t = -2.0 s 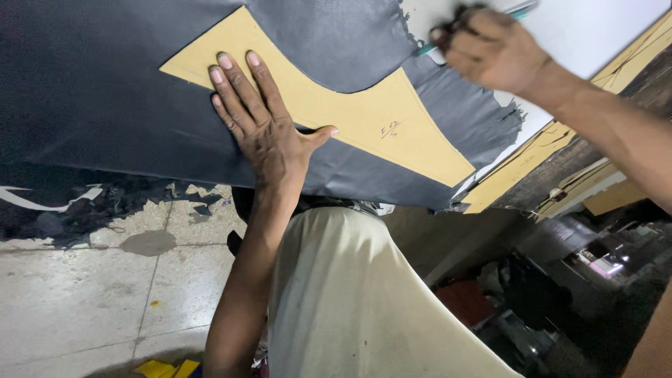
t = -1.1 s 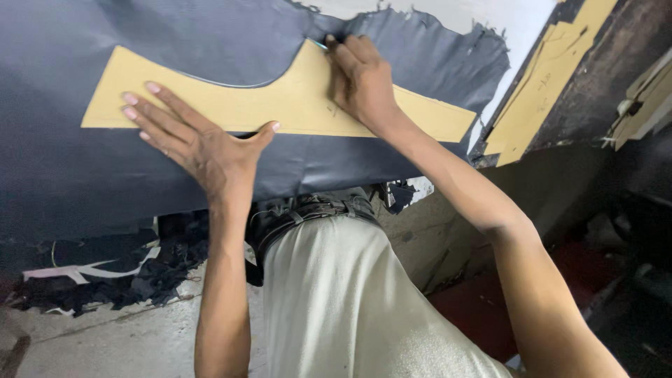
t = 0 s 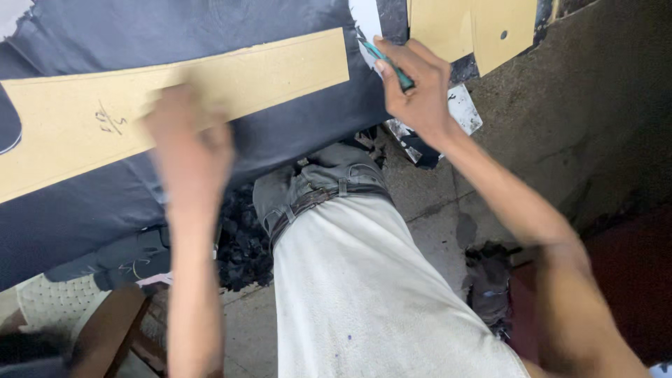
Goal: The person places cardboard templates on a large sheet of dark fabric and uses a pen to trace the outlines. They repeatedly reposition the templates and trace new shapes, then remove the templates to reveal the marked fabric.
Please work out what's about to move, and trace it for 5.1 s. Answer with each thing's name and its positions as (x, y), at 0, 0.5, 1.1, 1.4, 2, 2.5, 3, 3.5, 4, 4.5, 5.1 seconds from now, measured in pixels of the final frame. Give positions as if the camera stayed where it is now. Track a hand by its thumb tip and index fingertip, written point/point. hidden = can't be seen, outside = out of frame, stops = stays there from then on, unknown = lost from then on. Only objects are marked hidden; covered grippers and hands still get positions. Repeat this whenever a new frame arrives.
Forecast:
teal utility knife: (386, 63) (359, 65) (356, 96) (416, 58) (378, 31) (373, 35) (419, 99) (363, 136) (195, 172) (45, 173) (214, 126)
large curved cardboard template: (131, 110) (156, 110) (161, 107) (165, 103) (151, 98) (161, 94) (144, 92) (142, 96) (164, 62) (110, 107) (135, 101)
left hand: (217, 118)/(186, 83) (324, 113)/(342, 51) (313, 115)/(338, 56) (319, 101)/(339, 45) (343, 70)/(366, 25) (351, 63)/(362, 20) (357, 44)/(382, 5) (193, 129)/(167, 122) (61, 94)/(7, 107) (25, 118)/outside (40, 108)/(10, 110)
right hand: (386, 58)/(380, 36) (358, 64)/(361, 41) (356, 112)/(361, 93) (407, 68)/(405, 54) (383, 36)/(392, 59) (375, 40)/(383, 36) (418, 105)/(401, 113) (372, 153)/(355, 154) (211, 173)/(193, 173) (15, 183)/outside (85, 178)/(35, 168)

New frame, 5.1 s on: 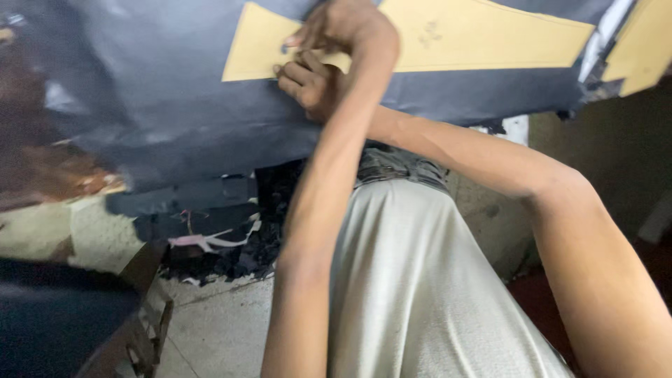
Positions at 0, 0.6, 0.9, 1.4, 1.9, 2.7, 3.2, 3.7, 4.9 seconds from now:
teal utility knife: (462, 79) (580, 78) (572, 84) (558, 94) (542, 66) (554, 70) (585, 61) outside outside
large curved cardboard template: (441, 37) (357, 47) (421, 45) (451, 51) hidden hidden hidden hidden hidden
large curved dark leather panel: hidden hidden hidden (573, 33) (573, 33) (445, 38) (444, 26) hidden hidden
left hand: (317, 24)/(288, 17) (296, 61)/(249, 50) (386, 71)/outside (427, 42)/(428, 13) outside (197, 67)/(190, 59) outside outside (390, 14)/outside
right hand: (305, 103)/(281, 78) (532, 92)/(520, 70) (552, 92)/(547, 75) (555, 97)/(565, 84) (522, 67)/(547, 66) (533, 65)/(555, 53) (602, 0)/outside outside outside

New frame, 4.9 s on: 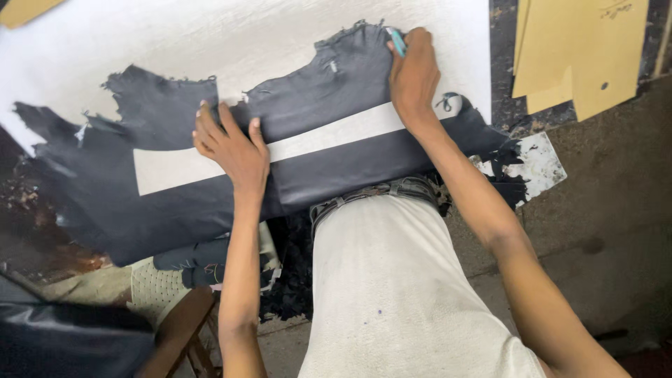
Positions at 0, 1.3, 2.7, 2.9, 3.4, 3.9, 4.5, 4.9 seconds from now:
teal utility knife: (398, 42) (560, 97) (420, 101) (416, 102) (417, 103) (277, 113) (272, 103) (269, 97)
long ragged dark leather offcut: (320, 89) (333, 87) (313, 76) stops
long rectangular cardboard collar template: (609, 47) (609, 47) (323, 105) (322, 106) (320, 107) (337, 102) (365, 91) (341, 97)
left hand: (259, 118)/(230, 102) (280, 137)/(259, 111) (264, 153)/(250, 127) (262, 152)/(250, 131) (263, 153)/(249, 129) (358, 139)/(326, 108) (374, 136)/(335, 105) (374, 136)/(342, 104)
right hand: (393, 41)/(404, 41) (522, 119)/(564, 103) (405, 103)/(405, 79) (399, 107)/(406, 81) (401, 106)/(405, 82) (299, 108)/(267, 104) (300, 103)/(290, 103) (279, 93)/(262, 90)

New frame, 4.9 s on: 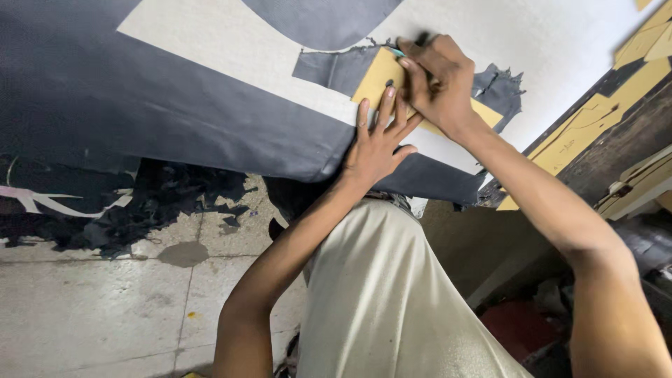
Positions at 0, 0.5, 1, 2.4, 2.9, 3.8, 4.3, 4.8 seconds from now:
teal utility knife: (400, 55) (400, 80) (473, 142) (466, 127) (440, 175) (494, 217) (469, 101) outside
long ragged dark leather offcut: (491, 89) (491, 89) (491, 89) (491, 89) (491, 89) (500, 105) (206, 261) hidden
long rectangular cardboard collar template: (410, 92) (405, 108) (391, 93) (373, 147) (373, 173) (526, 182) hidden hidden
rectangular dark leather strip: hidden hidden hidden (468, 133) (429, 174) (525, 175) hidden hidden
rounded dark leather offcut: (320, 21) (320, 21) (320, 21) (320, 21) (320, 21) (320, 21) (320, 21) outside
left hand: (416, 148)/(421, 107) (394, 146)/(393, 107) (410, 136)/(435, 114) (345, 52)/(343, 40) (329, 123)/(319, 119) (419, 72)/(417, 72) (201, 247)/(192, 232) outside
right hand: (411, 61)/(405, 44) (385, 94)/(388, 67) (472, 139)/(477, 131) (446, 119)/(460, 123) (417, 174)/(432, 174) (505, 209)/(494, 205) (472, 90)/(450, 91) outside

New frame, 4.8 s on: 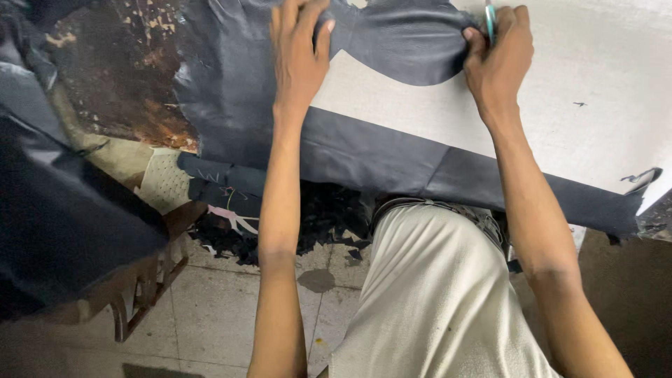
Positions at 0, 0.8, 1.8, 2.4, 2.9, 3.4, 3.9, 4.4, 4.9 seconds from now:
teal utility knife: (490, 23) (362, 75) (609, 95) (635, 115) (660, 136) (555, 139) (561, 129) (584, 79) (607, 96)
rounded dark leather offcut: (410, 42) (423, 45) (521, 102) (513, 89) (519, 96) (515, 141) stops
small rounded cardboard template: hidden hidden hidden hidden (603, 80) (511, 104) (507, 98) (497, 100) (501, 104)
left hand: (334, 29)/(327, 9) (352, 15)/outside (485, 86)/(475, 77) (466, 154)/(472, 138) (464, 118)/(473, 90) (461, 122)/(472, 101) (467, 126)/(478, 97) (518, 166)/(524, 117) (510, 163)/(517, 116)
right hand: (467, 30)/(488, 30) (361, 100)/(364, 68) (588, 93)/(598, 101) unknown

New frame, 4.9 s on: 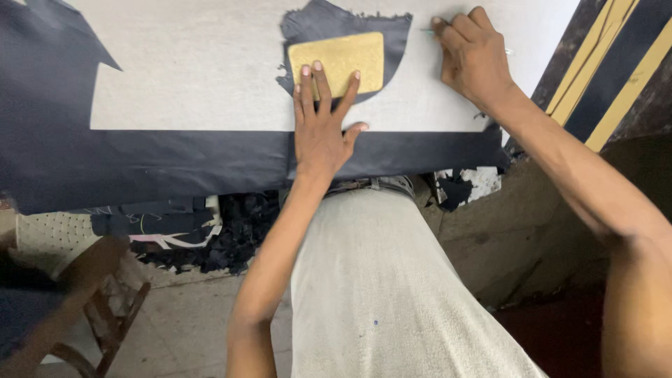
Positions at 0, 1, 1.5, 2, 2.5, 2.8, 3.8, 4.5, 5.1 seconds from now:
teal utility knife: (433, 30) (315, 125) (290, 66) (388, 104) (388, 88) (383, 89) (462, 84) (482, 58) outside
small rounded cardboard template: (338, 64) hidden hidden (342, 80) (333, 67) (331, 64) (346, 66) (394, 57) (279, 58)
right hand: (440, 43)/(427, 24) (314, 124)/(317, 104) (294, 88)/(295, 68) (384, 109)/(386, 94) (368, 85)/(376, 70) (366, 85)/(373, 71) (418, 100)/(398, 77) (450, 58)/(448, 47) outside

